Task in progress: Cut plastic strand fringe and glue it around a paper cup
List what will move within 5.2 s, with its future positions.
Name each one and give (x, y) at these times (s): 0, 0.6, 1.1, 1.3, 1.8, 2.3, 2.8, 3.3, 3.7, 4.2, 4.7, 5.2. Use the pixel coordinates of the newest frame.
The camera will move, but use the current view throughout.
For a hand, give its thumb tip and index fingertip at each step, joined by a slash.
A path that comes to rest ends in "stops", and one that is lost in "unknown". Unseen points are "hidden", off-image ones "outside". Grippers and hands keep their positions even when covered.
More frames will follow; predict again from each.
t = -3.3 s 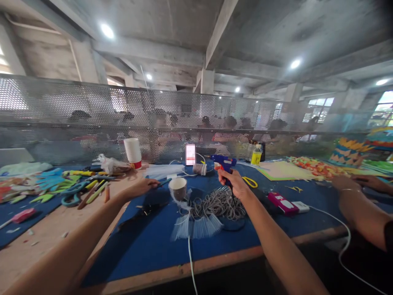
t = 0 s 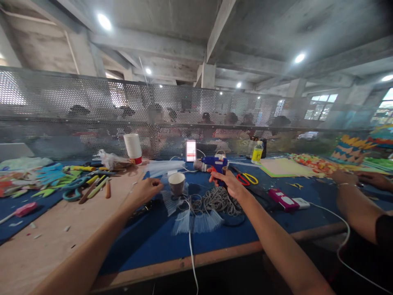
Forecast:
blue hot glue gun: (215, 162) (215, 162) (216, 162) (216, 162) (216, 161) (217, 162) (213, 164) (211, 167) (208, 169) (204, 177) (200, 182) (200, 183)
small piece of clear plastic fringe: (170, 202) (165, 196) (158, 196) (155, 197) (154, 199) (154, 199) hidden hidden hidden hidden hidden hidden
right hand: (213, 173)/(208, 170) (213, 173)/(209, 171) (214, 172)/(209, 171) (213, 172)/(209, 170) (214, 171)/(209, 170) (214, 172)/(210, 170) (210, 174)/(206, 173) (205, 175)/(204, 177) (204, 177)/(202, 180) (200, 184)/(202, 188) (201, 188)/(202, 185) (206, 186)/(204, 184)

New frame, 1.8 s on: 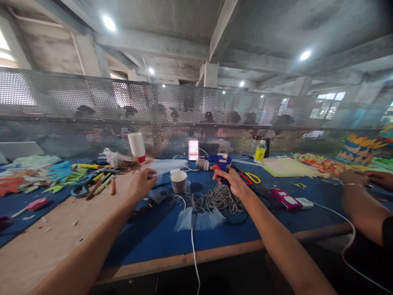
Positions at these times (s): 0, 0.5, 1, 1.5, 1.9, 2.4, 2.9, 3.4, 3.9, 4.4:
blue hot glue gun: (217, 160) (219, 160) (215, 162) (212, 165) (210, 167) (205, 175) (202, 180) stops
left hand: (157, 177)/(157, 174) (161, 178)/(162, 169) (182, 189)/(177, 173) (177, 178)/(179, 171) (179, 181)/(182, 176) (180, 186)/(185, 173) unknown
right hand: (216, 169)/(211, 168) (216, 171)/(212, 168) (212, 172)/(208, 171) (207, 173)/(206, 175) (206, 175)/(204, 178) (202, 183)/(204, 186) (203, 186)/(204, 183) (207, 184)/(205, 183) stops

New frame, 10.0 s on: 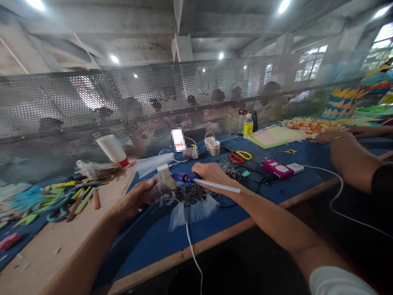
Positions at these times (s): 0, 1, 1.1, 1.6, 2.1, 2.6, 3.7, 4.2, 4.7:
blue hot glue gun: (185, 177) (185, 178) (186, 175) (193, 156) (206, 157) (202, 165) (194, 166) hidden hidden
twine-wrapped paper cup: (161, 184) (159, 180) (158, 179) (156, 175) (151, 171) (147, 170) (151, 172) (157, 180) (156, 177)
small piece of clear plastic fringe: hidden hidden hidden (165, 196) (165, 196) (165, 196) (181, 155) (175, 170) (175, 164)
left hand: (153, 181)/(159, 188) (153, 183)/(158, 179) (152, 180)/(157, 176) (148, 177)/(156, 173) (141, 176)/(149, 170) (138, 174)/(145, 167) (138, 176)/(144, 169) (146, 175)/(156, 174) (145, 180)/(155, 172)
right hand: (191, 178)/(196, 176) (189, 182)/(196, 180) (187, 181)/(193, 179) (192, 161)/(194, 166) (212, 163)/(212, 155) (209, 169)/(209, 162) (181, 151)/(183, 149) (174, 161)/(177, 163) (178, 160)/(179, 155)

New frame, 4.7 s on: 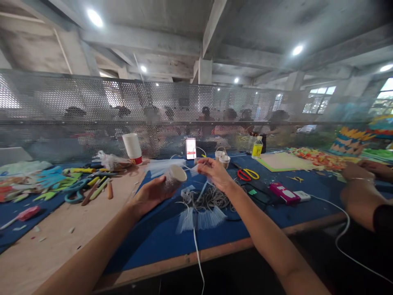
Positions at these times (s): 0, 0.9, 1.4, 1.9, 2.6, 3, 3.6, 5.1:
twine-wrapped paper cup: (174, 178) (175, 187) (173, 186) (173, 185) (177, 187) (182, 194) (184, 196) (184, 190)
small piece of clear plastic fringe: (193, 170) (198, 165) (188, 173) (186, 171) (192, 168) (187, 174) (185, 178) (188, 177)
left hand: (165, 178)/(174, 174) (167, 193)/(180, 179) (163, 195)/(178, 183) (162, 195)/(178, 181) (167, 196)/(181, 184) (172, 200)/(186, 186) (173, 202)/(188, 188) (177, 199)/(185, 180)
right hand: (199, 166)/(198, 162) (198, 164)/(204, 166) (189, 175)/(192, 176) (190, 176)/(188, 173) (195, 166)/(195, 169) (189, 174)/(190, 174) stops

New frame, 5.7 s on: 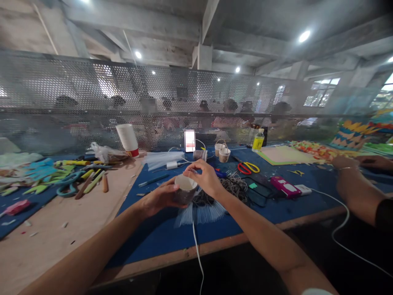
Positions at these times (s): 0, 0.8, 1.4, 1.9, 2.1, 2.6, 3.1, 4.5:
left hand: (178, 186)/(189, 178) (180, 182)/(190, 181) (182, 177)/(192, 178) (181, 179)/(189, 179) (182, 179)/(189, 178) (181, 181)/(181, 179) (183, 180)/(180, 181) (177, 181)/(179, 181)

